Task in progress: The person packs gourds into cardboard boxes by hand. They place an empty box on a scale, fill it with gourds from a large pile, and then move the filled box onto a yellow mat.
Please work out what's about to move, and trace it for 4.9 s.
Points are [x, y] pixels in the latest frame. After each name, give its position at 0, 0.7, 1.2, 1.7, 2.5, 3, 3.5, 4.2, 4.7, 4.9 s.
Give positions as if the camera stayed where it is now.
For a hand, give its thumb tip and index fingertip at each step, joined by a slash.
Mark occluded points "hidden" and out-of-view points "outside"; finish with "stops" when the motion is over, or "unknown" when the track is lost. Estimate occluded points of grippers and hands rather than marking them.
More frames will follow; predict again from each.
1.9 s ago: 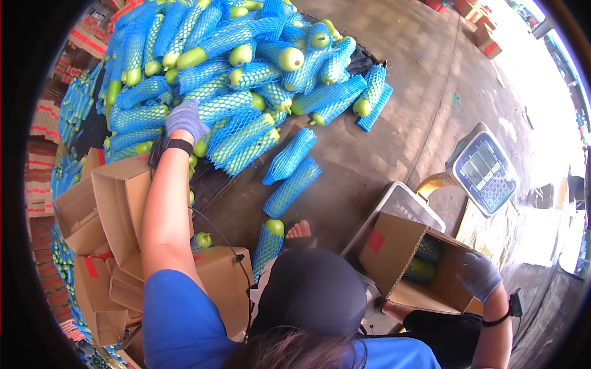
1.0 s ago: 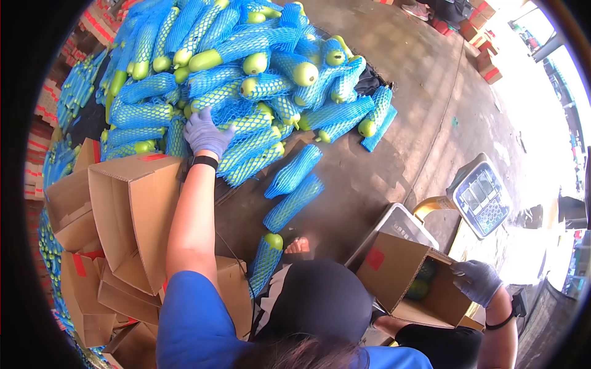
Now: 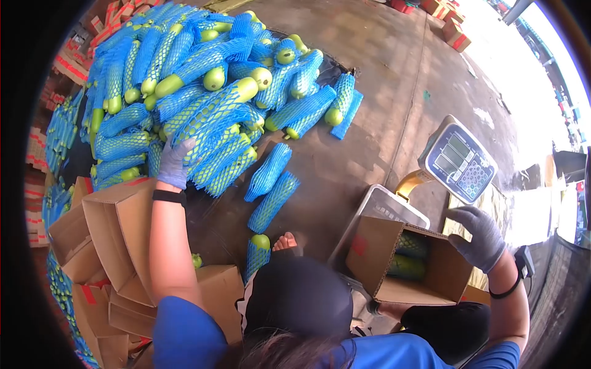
open cardboard box with red tape: [408, 264] [427, 275] [422, 263] [409, 258] [419, 263] stops
green gourd in blue netting: [211, 113] [421, 265] [398, 237] [407, 255] stops
green gourd in blue netting: [268, 172] [268, 172] [268, 172] [268, 172] [280, 159] [347, 191] [510, 324] [257, 199] [278, 203] [278, 203]
green gourd in blue netting: [273, 201] [273, 201] [273, 201] [273, 201] [273, 201] [273, 201] [273, 201] [273, 201] [278, 196] [274, 180]
left hand: [192, 140]/[188, 124] [405, 249]/[411, 204] [398, 245]/[403, 216] [234, 116]/[224, 106] [278, 176]/[262, 163] [309, 185]/[299, 157] [437, 291]/[443, 234] [251, 203]/[230, 186] [279, 216]/[270, 195] [273, 206]/[267, 186]
right hand: [452, 240]/[451, 215] [436, 286]/[443, 265] [409, 252]/[418, 233] [440, 268]/[445, 245] [462, 269]/[463, 245] [478, 303]/[484, 287] [479, 320]/[485, 305] [470, 303]/[475, 286] [469, 291]/[471, 272] [474, 298]/[479, 277]

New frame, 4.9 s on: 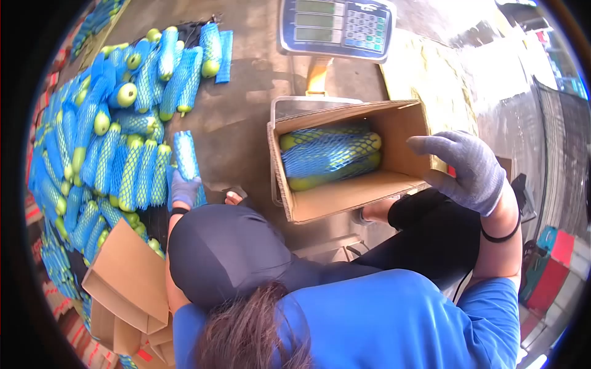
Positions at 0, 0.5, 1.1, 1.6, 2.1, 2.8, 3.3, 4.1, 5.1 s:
green gourd in blue netting: [161, 175] [161, 175] [161, 175] [161, 175] [161, 175] [161, 175] [161, 175] [161, 175] [196, 126]
green gourd in blue netting: [187, 159] [378, 150] [360, 156] [351, 148] [333, 136] [355, 151] [349, 145] [204, 175] [220, 165]
left hand: [198, 180]/[185, 168] [342, 178]/[349, 140] [347, 145]/[342, 134] [301, 177]/[308, 153] [306, 155]/[309, 133] [340, 194]/[330, 165] [362, 147]/[350, 143] [195, 193]/[189, 184] [195, 176]/[183, 128]
right hand: [428, 175]/[418, 142] [473, 204]/[470, 174] [491, 213]/[489, 186] [477, 207]/[477, 177] [474, 212]/[471, 179] [469, 210]/[461, 180] [462, 205]/[452, 171] [435, 179]/[422, 151] [450, 155]/[437, 124]

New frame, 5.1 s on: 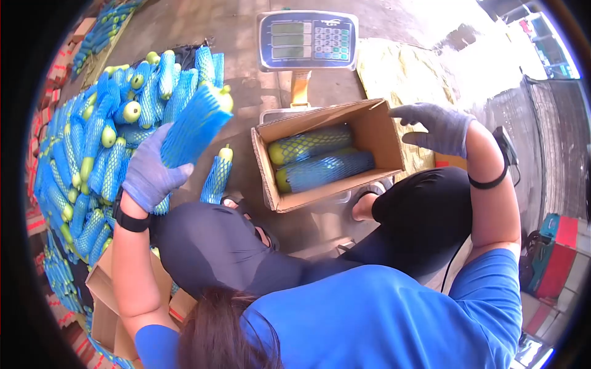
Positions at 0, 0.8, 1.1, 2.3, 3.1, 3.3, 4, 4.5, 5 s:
open cardboard box with red tape: [328, 155] [328, 155] [328, 155] [429, 113] [468, 119] [481, 125] hidden hidden hidden
open cardboard box with red tape: [111, 281] [111, 281] [111, 281] hidden hidden hidden [126, 295] [109, 213] [252, 118]
green gourd in blue netting: [194, 127] [349, 152] [349, 152] [431, 117] [473, 122] [482, 128] hidden hidden hidden
left hand: [192, 167]/[184, 131] [321, 157]/[301, 149] [267, 155]/[241, 159] [364, 120]/[359, 122] [410, 104]/[406, 103] [335, 64]/[334, 63] [158, 303]/[136, 312] [143, 271]/[135, 262] [177, 195]/[164, 190]
right hand: [411, 137]/[395, 112] [442, 156]/[434, 144] [436, 148]/[427, 135] [465, 109]/[462, 110] [488, 122]/[490, 126] [462, 125]/[460, 126] [455, 92]/[455, 90] [241, 116]/[239, 72] [331, 110]/[329, 109]

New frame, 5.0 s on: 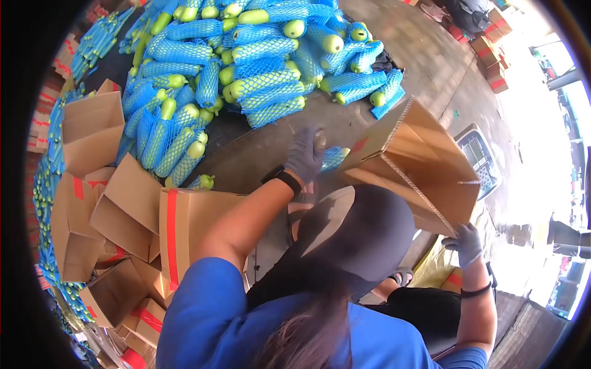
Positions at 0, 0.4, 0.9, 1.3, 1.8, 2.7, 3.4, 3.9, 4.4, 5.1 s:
open cardboard box with red tape: [416, 171] [423, 211] [419, 225] [418, 226] [424, 226] [417, 231] stops
green gourd in blue netting: [331, 159] [321, 161] [362, 119] [485, 198] [416, 231] [411, 227] stops
long green gourd in blue netting: [282, 14] [282, 14] [282, 14] [282, 14] [282, 14] [282, 14] [282, 14] [287, 14] [312, 8] [511, 183]
left hand: [333, 148]/[331, 132] [317, 168]/[317, 152] [349, 154]/[361, 124] [463, 208]/[482, 183] [411, 235]/[409, 225] [363, 110]/[357, 105] [269, 80]/[258, 63] [271, 25]/[278, 2] [334, 26]/[323, 17] [515, 213]/[498, 195]
right hand: [456, 220]/[452, 217] [455, 259]/[452, 253] [467, 256]/[477, 245] [463, 254]/[469, 242] [473, 266]/[474, 262] [476, 264]/[484, 248] [481, 241]/[482, 235] [482, 240]/[482, 237] [489, 219]/[493, 207] [506, 277]/[524, 228]

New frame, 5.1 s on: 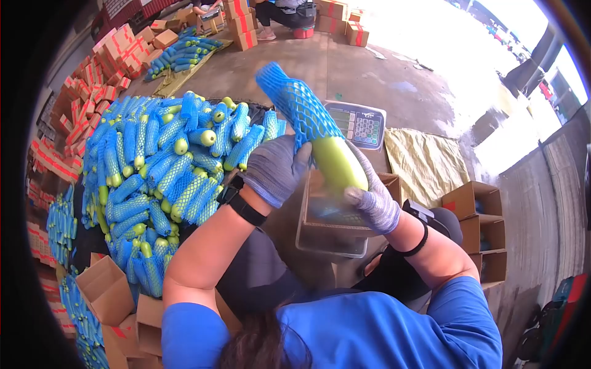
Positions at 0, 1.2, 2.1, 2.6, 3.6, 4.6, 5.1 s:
long green gourd in blue netting: [314, 127] [359, 128] [319, 147] [341, 157] [349, 201] stops
green gourd in blue netting: hidden hidden hidden hidden [240, 263] [199, 175] [205, 244]
left hand: [311, 147]/[299, 149] [357, 174]/[362, 154] [325, 136]/[330, 139] [339, 178]/[337, 163] [251, 262]/[233, 257] [214, 181]/[196, 167] [218, 245]/[205, 233]
right hand: [339, 190]/[333, 144] [366, 182]/[374, 145] [351, 192]/[348, 175] [332, 175]/[326, 162] [362, 203]/[360, 197] [369, 168]/[363, 164] [376, 171]/[373, 166]

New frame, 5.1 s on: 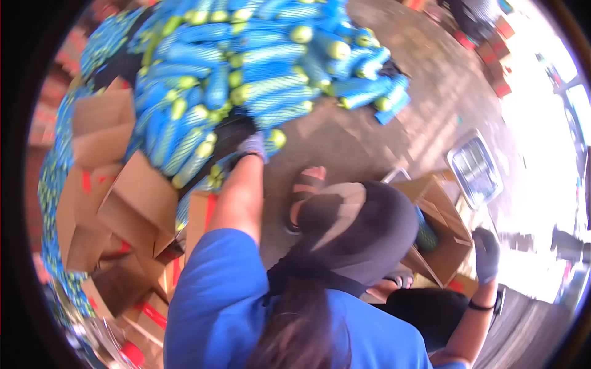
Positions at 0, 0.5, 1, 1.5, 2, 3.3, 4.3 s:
open cardboard box with red tape: [434, 231] [434, 231] [434, 231] [434, 229] [425, 188] [407, 150] [407, 150]
digital platform scale: [452, 173] [452, 173] [452, 173] [425, 186] [424, 152] [421, 115] [421, 115]
long green gourd in blue netting: [424, 231] [424, 231] [424, 231] [421, 221] [414, 179] [396, 152] [396, 152]
left hand: [264, 159]/[259, 137] [359, 107]/[363, 101] [348, 182]/[345, 179] [376, 203]/[370, 209] [369, 165]/[365, 171] [314, 179]/[311, 176] [276, 144]/[277, 141]
right hand: [477, 238]/[477, 231] [481, 240]/[482, 237] [454, 224]/[455, 213] [443, 196]/[446, 185] [437, 148]/[442, 141] [456, 167]/[443, 171] [483, 205]/[488, 194]

